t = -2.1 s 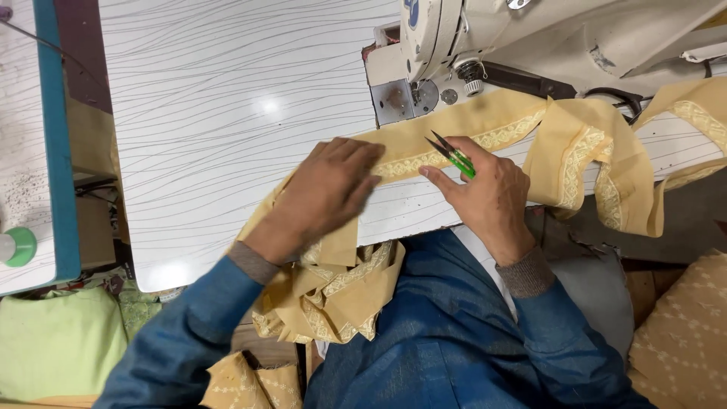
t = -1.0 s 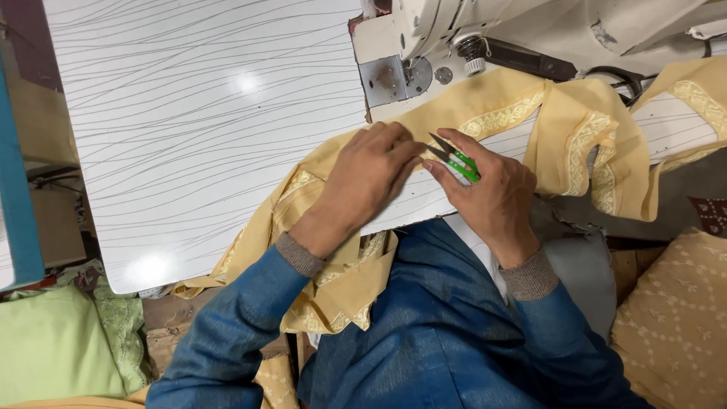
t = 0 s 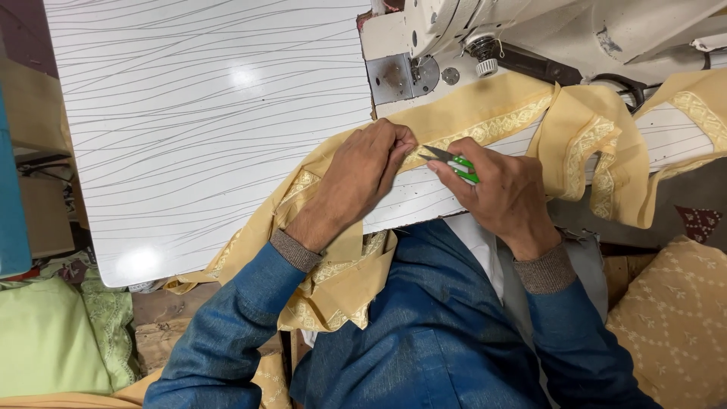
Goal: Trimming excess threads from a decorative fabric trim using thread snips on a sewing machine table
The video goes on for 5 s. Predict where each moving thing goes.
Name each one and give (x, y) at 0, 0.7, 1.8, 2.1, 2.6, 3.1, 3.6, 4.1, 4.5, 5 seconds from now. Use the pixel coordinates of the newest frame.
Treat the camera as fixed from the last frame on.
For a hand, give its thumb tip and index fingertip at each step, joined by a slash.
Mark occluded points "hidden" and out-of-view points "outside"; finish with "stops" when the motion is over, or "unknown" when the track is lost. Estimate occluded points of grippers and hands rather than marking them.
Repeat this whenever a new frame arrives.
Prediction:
green thread snips: (453, 162) (454, 161) (470, 152) (474, 134) (468, 152) (442, 167) (453, 144) (453, 147) (447, 162) (441, 165)
yellow embroidered fabric trim: (432, 127) (432, 127) (432, 127) (433, 128) (425, 135) (422, 136) (415, 137) stops
left hand: (415, 147)/(410, 143) (415, 158)/(414, 147) (420, 157)/(421, 143) (416, 150)/(414, 147) (403, 153)/(401, 149) (404, 150)/(402, 154) (397, 157)/(395, 144) (399, 152)/(393, 156) (394, 151)/(390, 156) (393, 151)/(391, 156)
right hand: (436, 163)/(454, 159) (434, 162)/(459, 160) (449, 152)/(466, 150) (441, 152)/(481, 133) (449, 152)/(465, 149) (420, 167)/(440, 165) (415, 154)/(453, 144) (416, 156)/(454, 145) (426, 167)/(447, 163) (420, 162)/(441, 167)

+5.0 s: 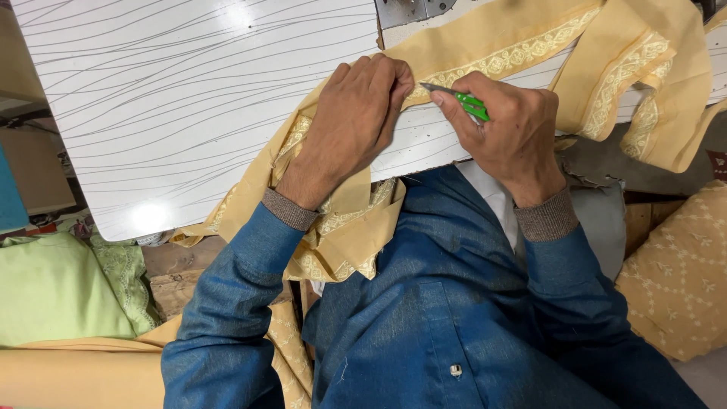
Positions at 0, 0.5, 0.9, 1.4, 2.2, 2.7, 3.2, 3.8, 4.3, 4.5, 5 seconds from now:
green thread snips: (460, 100) (458, 89) (443, 106) (453, 79) (460, 82) (451, 109) (446, 110) (447, 111) (449, 100) (453, 82) (427, 116)
yellow embroidered fabric trim: (426, 65) (423, 61) (423, 62) (413, 73) stops
wad of white thread clippings: hidden hidden hidden hidden hidden hidden hidden (393, 99) (381, 95) (380, 104) (362, 98)
left hand: (403, 82)/(401, 89) (400, 78)/(398, 81) (397, 83)/(399, 86) (400, 117)/(385, 87) (393, 99)/(392, 104) (401, 115)/(394, 101) (398, 106)/(393, 103) (397, 102)/(389, 102) (391, 97)/(390, 97) (389, 109)/(382, 108) (376, 101)/(371, 101)
right hand: (435, 97)/(459, 103) (431, 90)/(463, 100) (413, 105)/(443, 115) (409, 98)/(458, 80) (416, 102)/(466, 83) (428, 119)/(458, 110) (424, 118)/(451, 112) (423, 116)/(452, 113) (424, 105)/(448, 103) (416, 99)/(455, 82) (413, 118)/(433, 120)

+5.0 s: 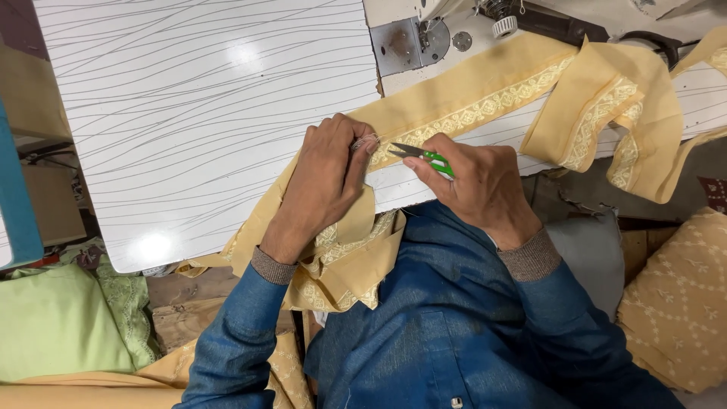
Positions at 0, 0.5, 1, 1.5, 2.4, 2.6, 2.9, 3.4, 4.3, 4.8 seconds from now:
green thread snips: (424, 157) (418, 159) (431, 158) (418, 158) (446, 122) (454, 124) (460, 126) (452, 127) (400, 146) (400, 147)
yellow embroidered fabric trim: (409, 119) (403, 120) (408, 121) (405, 122) (402, 128) (406, 127) (404, 130) (401, 129) (387, 126) (386, 126)
wad of white thread clippings: (365, 142) (363, 141) (366, 153) (358, 147) (358, 130) (350, 145) (348, 147) (351, 135) (342, 135) (339, 137)
left hand: (377, 145)/(373, 144) (373, 145)/(372, 143) (380, 152)/(386, 144) (376, 146)/(377, 143) (357, 130)/(379, 129) (385, 149)/(381, 135) (368, 154)/(372, 136) (361, 135)/(360, 133) (353, 134)/(355, 129) (350, 134)/(354, 128)
right hand: (411, 159)/(429, 160) (405, 161)/(427, 164) (417, 159)/(438, 163) (403, 158)/(427, 164) (415, 139)/(451, 121) (425, 142)/(458, 126) (430, 142)/(465, 128) (426, 142)/(459, 128) (382, 140)/(406, 154) (378, 143)/(403, 154)

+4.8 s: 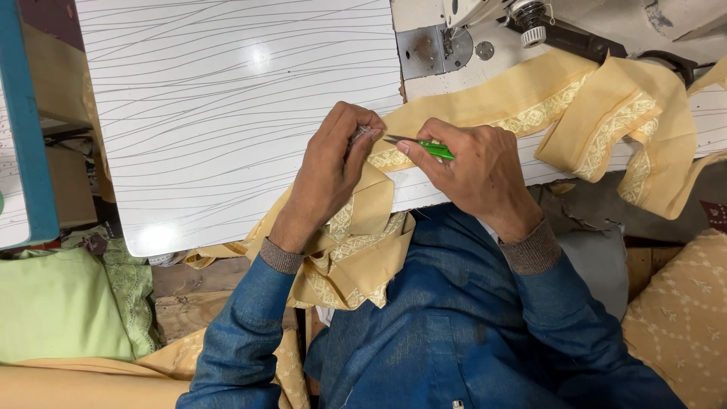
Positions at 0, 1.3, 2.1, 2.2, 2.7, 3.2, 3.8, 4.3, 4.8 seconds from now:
green thread snips: (424, 145) (468, 123) (473, 127) (470, 127) (470, 127) (474, 123) (479, 144) (472, 140) (469, 140)
yellow embroidered fabric trim: (411, 125) (426, 132) (446, 126) (446, 126) (448, 124) (445, 120) (453, 115) stops
wad of white thread clippings: (365, 133) hidden (405, 131) (401, 138) (410, 142) hidden hidden hidden (398, 132)
left hand: (377, 130)/(380, 125) (409, 143)/(404, 132) (430, 132)/(432, 128) (432, 135)/(435, 128) (435, 143)/(438, 136) (427, 133)/(427, 129) (431, 128)/(425, 129) (426, 127)/(423, 124) (423, 128)/(425, 125)
right hand: (403, 141)/(426, 153) (447, 131)/(476, 132) (465, 129)/(476, 129) (465, 128)/(476, 128) (462, 129)/(474, 127) (464, 125)/(476, 125) (461, 141)/(493, 159) (452, 139)/(481, 155) (449, 138)/(481, 154)

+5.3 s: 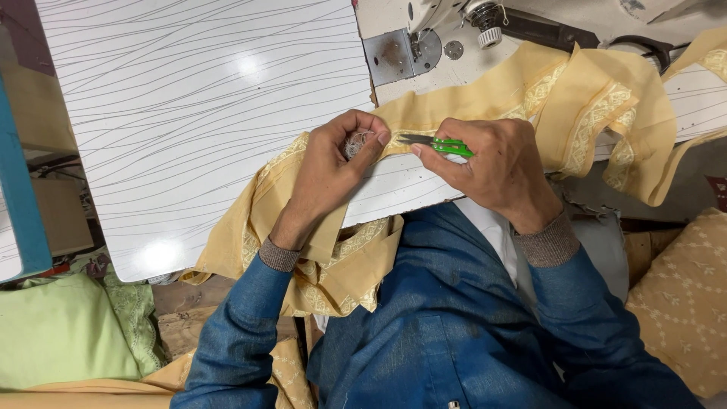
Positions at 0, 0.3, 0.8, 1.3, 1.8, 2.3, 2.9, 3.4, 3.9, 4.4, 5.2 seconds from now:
green thread snips: (437, 144) (433, 146) (438, 122) (444, 121) (445, 121) (444, 120) (441, 127) (440, 126) (436, 148) (433, 150) (435, 126)
yellow embroidered fabric trim: (412, 119) (413, 119) (395, 134) (397, 133) (399, 133) (404, 128) (407, 125) (402, 124) (405, 121) (404, 122) (398, 124)
wad of white thread clippings: (357, 143) (354, 143) (356, 127) (350, 154) (361, 146) (364, 147) hidden hidden hidden hidden hidden
left hand: (386, 132)/(389, 130) (386, 133)/(389, 130) (341, 127)/(362, 100) (377, 166)/(380, 138) (376, 146)/(379, 146) (369, 140)/(386, 137) (396, 153)/(388, 150) (394, 151)/(385, 145) (388, 143)/(383, 144) (386, 143)/(381, 144) (379, 141)/(382, 141)
right hand: (416, 146)/(453, 160) (412, 147)/(449, 159) (412, 141)/(445, 134) (418, 136)/(450, 130) (418, 136)/(450, 130) (420, 134)/(451, 127) (413, 145)/(448, 134) (412, 143)/(448, 132) (420, 150)/(449, 159) (418, 149)/(451, 162) (408, 137)/(441, 138)

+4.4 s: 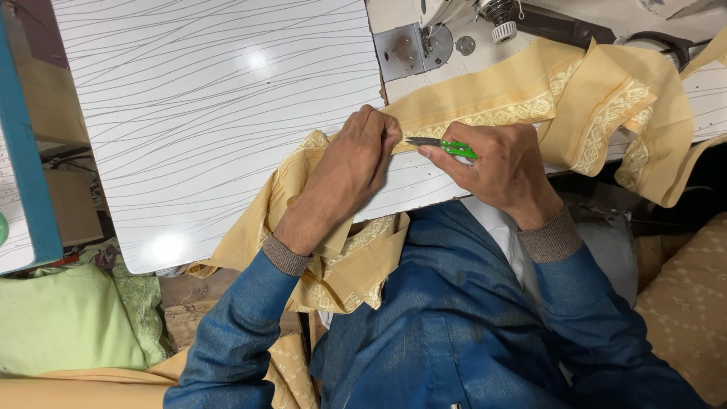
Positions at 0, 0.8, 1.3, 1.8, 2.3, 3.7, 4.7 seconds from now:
green thread snips: (444, 145) (447, 122) (437, 140) (431, 142) (436, 137) stops
yellow embroidered fabric trim: (415, 117) (409, 119) (408, 118) (408, 118) (410, 116) (403, 121) (400, 122)
left hand: (396, 138)/(391, 139) (390, 136)/(392, 136) (382, 134)/(385, 134) (383, 131)/(383, 134) (381, 135)/(381, 134) (382, 152)/(378, 150) (380, 146)/(374, 147)
right hand: (429, 144)/(461, 159) (419, 132)/(452, 134) (417, 142)/(449, 153) (409, 142)/(445, 156) (413, 142)/(444, 147) (410, 147)/(454, 141) (409, 147)/(452, 144)

